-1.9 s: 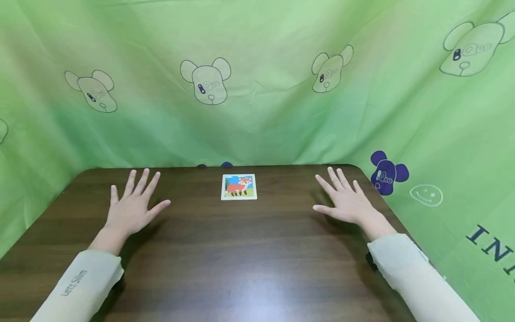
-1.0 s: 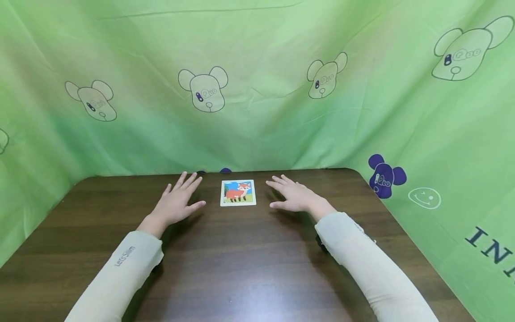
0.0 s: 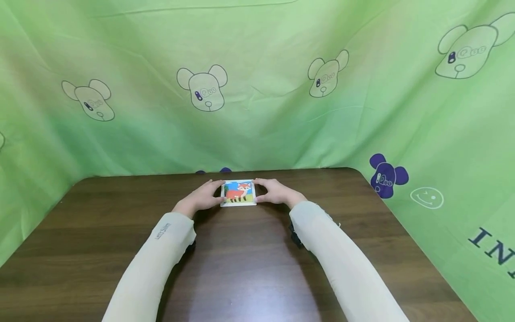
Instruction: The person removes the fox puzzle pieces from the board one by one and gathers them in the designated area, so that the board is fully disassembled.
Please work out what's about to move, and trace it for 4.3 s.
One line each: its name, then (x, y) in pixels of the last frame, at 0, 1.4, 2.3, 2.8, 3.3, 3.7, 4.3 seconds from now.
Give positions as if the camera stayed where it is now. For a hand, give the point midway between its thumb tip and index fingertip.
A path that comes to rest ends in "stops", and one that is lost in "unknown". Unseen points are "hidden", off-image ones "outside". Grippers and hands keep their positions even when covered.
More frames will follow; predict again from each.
fox puzzle board: (239, 193) (240, 201) (243, 209) (245, 214) (246, 221) (246, 230) (247, 238)
blue and green corner puzzle piece: (230, 186) (230, 193) (233, 201) (235, 206) (236, 213) (235, 220) (236, 229)
blue puzzle piece with fox ear: (239, 186) (240, 193) (243, 201) (244, 205) (246, 212) (246, 219) (246, 228)
fox head corner puzzle piece: (248, 185) (249, 193) (252, 200) (254, 205) (256, 211) (256, 219) (257, 227)
left hand: (239, 189) (240, 198) (243, 209) (243, 214) (244, 222) (244, 230) (243, 240)
right hand: (267, 190) (267, 201) (271, 210) (274, 215) (276, 223) (275, 232) (279, 234)

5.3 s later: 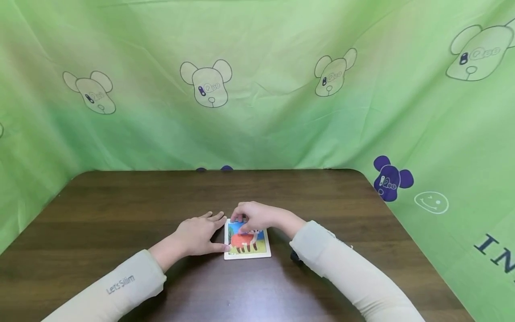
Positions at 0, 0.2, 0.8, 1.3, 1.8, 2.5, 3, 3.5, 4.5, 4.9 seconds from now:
blue and green corner puzzle piece: (236, 228) (236, 228) (236, 227) (236, 227) (235, 227) (236, 224) (236, 221) (243, 219) (276, 211) (280, 210)
right hand: (249, 228) (249, 228) (250, 229) (249, 228) (249, 229) (247, 225) (249, 220) (257, 217) (291, 209) (293, 208)

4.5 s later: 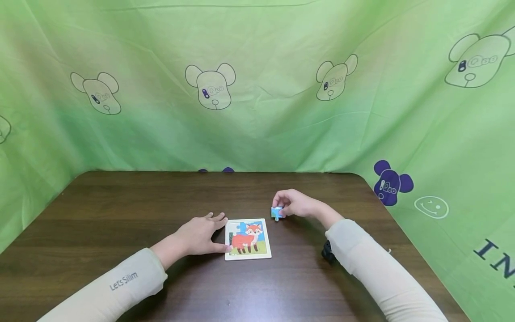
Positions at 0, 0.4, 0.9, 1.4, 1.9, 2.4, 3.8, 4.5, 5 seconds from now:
right hand: (291, 212) (293, 210) (293, 210) (290, 205) (269, 216) (256, 227) stops

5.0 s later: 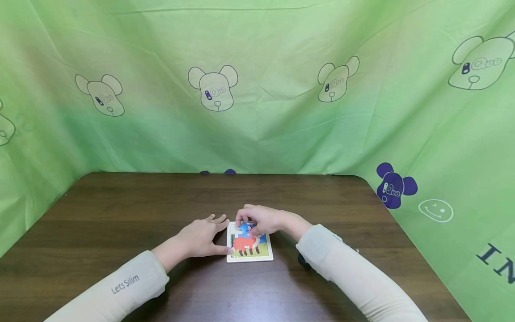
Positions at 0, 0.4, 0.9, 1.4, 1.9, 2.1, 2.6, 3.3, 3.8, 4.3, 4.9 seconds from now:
blue puzzle piece with fox ear: (246, 228) (247, 228) (247, 228) (248, 226) (252, 225) (257, 223) (270, 219) (294, 212) (298, 211) stops
right hand: (258, 231) (259, 231) (258, 230) (259, 227) (264, 224) (269, 221) (282, 217) (307, 210) stops

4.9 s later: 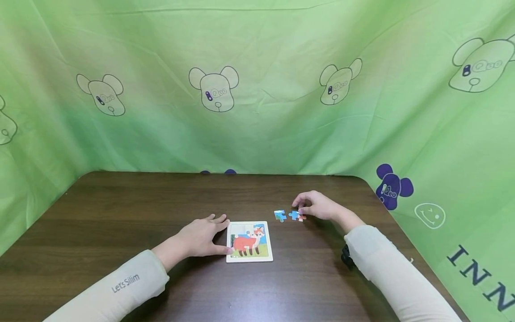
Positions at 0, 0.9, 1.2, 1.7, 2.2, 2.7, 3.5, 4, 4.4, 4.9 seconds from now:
fox head corner puzzle piece: (259, 230) (259, 230) (259, 230) (259, 230) (259, 228) (260, 228) (258, 228) (258, 229) (261, 228) (271, 221)
right hand: (310, 209) (271, 227) (270, 231) (272, 232) (272, 232) (272, 231) (267, 228) (268, 230) (271, 227) (279, 219)

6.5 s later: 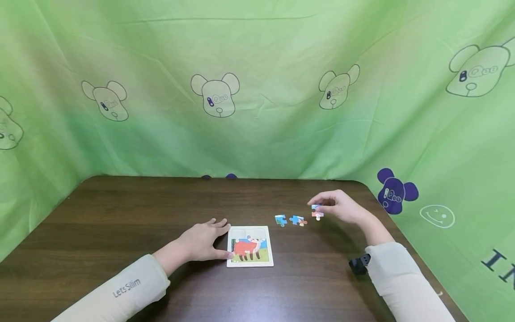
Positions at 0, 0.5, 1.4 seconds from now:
fox head corner puzzle piece: (317, 211) (318, 217) (316, 221)

